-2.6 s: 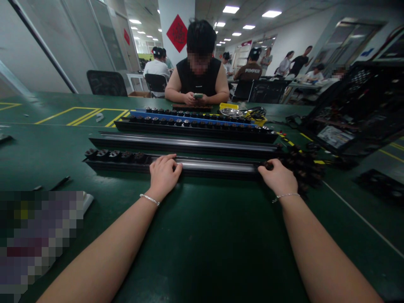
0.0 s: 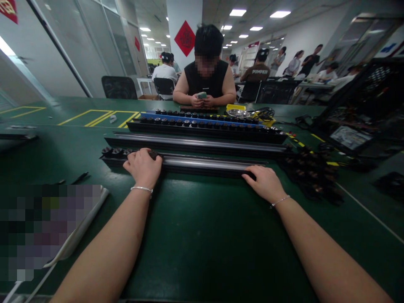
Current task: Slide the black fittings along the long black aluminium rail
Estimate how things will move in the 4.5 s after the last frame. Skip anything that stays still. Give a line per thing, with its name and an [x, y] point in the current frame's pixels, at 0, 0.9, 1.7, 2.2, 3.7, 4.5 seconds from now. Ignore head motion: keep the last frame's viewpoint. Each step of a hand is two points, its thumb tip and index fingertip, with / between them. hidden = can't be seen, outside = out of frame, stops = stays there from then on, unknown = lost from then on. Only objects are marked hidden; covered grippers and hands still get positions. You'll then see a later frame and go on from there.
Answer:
black round fitting: [154, 155] [159, 155] [162, 155] [167, 156] [174, 156] [175, 156]
left hand: [157, 156]/[151, 152] [164, 156]/[156, 153] [166, 156]/[159, 156] [170, 157]/[163, 156] [177, 157]/[171, 157] [178, 158]/[172, 159]

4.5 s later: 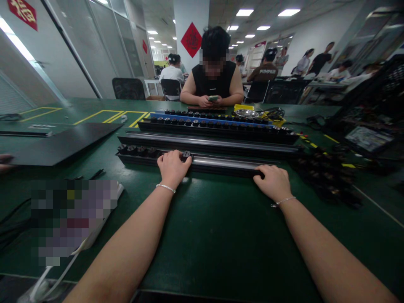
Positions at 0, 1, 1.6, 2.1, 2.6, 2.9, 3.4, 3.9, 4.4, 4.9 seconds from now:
black round fitting: [186, 155] [190, 155] [193, 156] [196, 156] [201, 157] [203, 157] [205, 158] [206, 158] [210, 159] [212, 158]
left hand: [189, 157]/[183, 157] [192, 158]/[187, 158] [194, 158]/[189, 157] [195, 159]/[191, 158] [198, 161]/[196, 158] [199, 163]/[199, 159] [201, 166]/[200, 159] [202, 168]/[201, 160] [204, 170]/[206, 161] [205, 171]/[207, 161]

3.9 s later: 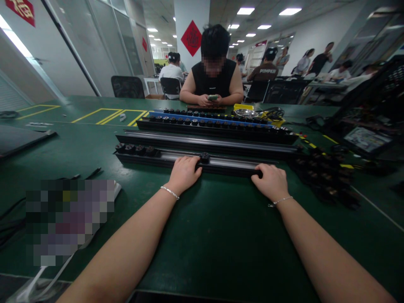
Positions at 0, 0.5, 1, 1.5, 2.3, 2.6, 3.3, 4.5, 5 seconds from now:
black round fitting: [205, 157] [209, 158] [210, 158] [211, 158] [219, 158] [220, 158] [222, 160] [232, 160] [234, 160]
left hand: [201, 167]/[200, 159] [202, 170]/[204, 160] [203, 171]/[206, 160] [204, 171]/[207, 160] [206, 176]/[211, 161] [207, 176]/[211, 161] [206, 175]/[210, 162] [202, 170]/[209, 162] [202, 169]/[208, 162]
right hand: [256, 174]/[255, 171] [255, 174]/[254, 172] [254, 173]/[253, 171] [238, 172]/[237, 168] [213, 161]/[218, 157] [215, 160]/[219, 157] [217, 159]/[221, 158] [227, 160]/[230, 160] [230, 161]/[233, 159]

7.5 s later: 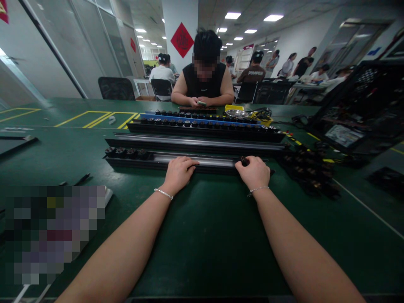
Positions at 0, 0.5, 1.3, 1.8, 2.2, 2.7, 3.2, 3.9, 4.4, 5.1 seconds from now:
black round fitting: [245, 161] [251, 161] [260, 161] [262, 161] [264, 161] [268, 161] [274, 162] hidden hidden hidden
left hand: [194, 167]/[198, 164] [194, 167]/[198, 164] [194, 167]/[198, 164] [194, 167]/[198, 164] [194, 167]/[197, 164] [194, 167]/[197, 164] [193, 166]/[197, 164] [187, 161]/[190, 160] [155, 154]/[149, 146] [147, 154]/[138, 149]
right hand: [240, 162]/[242, 164] [245, 162]/[248, 163] [254, 163]/[258, 163] [256, 162]/[260, 162] [258, 163]/[262, 162] [261, 162]/[266, 163] [266, 163]/[272, 163] [281, 177]/[289, 181] unknown

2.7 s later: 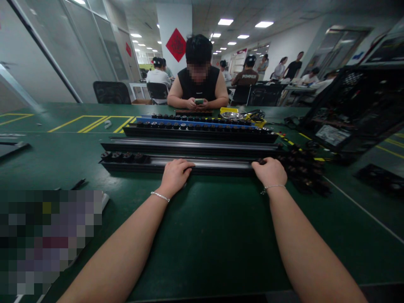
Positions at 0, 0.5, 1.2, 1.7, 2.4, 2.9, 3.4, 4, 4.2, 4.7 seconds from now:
black round fitting: [146, 159] [146, 159] [146, 159] [143, 158] [139, 157] [141, 157] [146, 157] [152, 157] [154, 157] [159, 157]
left hand: [190, 169]/[194, 166] [190, 169]/[194, 166] [184, 163]/[187, 162] [151, 157]/[145, 150] [144, 158]/[134, 153] [145, 159]/[138, 157] [150, 158]/[143, 157] [156, 158]/[148, 156] [158, 158]/[151, 157] [163, 157]/[156, 157]
right hand: [256, 163]/[260, 163] [261, 163]/[266, 163] [275, 176]/[283, 180] unknown

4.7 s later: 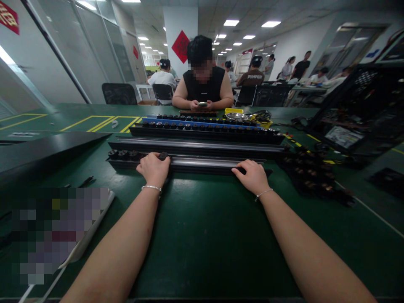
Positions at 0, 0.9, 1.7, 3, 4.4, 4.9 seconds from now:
black round fitting: [163, 157] [170, 156] [174, 157] [183, 158] [192, 159] [194, 159]
left hand: [167, 157]/[160, 156] [173, 157]/[166, 157] [177, 157]/[171, 157] [176, 154]/[178, 162] [185, 164]/[187, 160] [189, 166]/[189, 160]

